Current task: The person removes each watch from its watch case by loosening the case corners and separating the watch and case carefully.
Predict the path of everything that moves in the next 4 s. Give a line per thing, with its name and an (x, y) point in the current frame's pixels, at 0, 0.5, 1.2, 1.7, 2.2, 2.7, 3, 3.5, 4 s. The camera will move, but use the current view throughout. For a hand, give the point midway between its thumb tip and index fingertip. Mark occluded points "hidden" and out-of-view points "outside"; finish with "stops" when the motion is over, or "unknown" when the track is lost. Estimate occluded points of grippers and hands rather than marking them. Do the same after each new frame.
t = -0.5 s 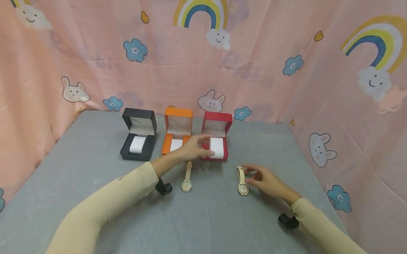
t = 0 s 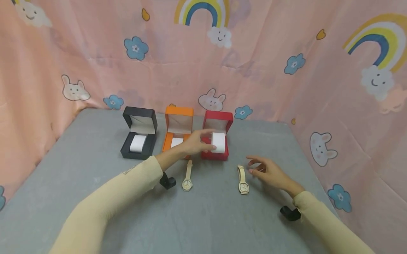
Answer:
right hand: (252, 163) (251, 160) (251, 160) (251, 159) (249, 158) (248, 158) stops

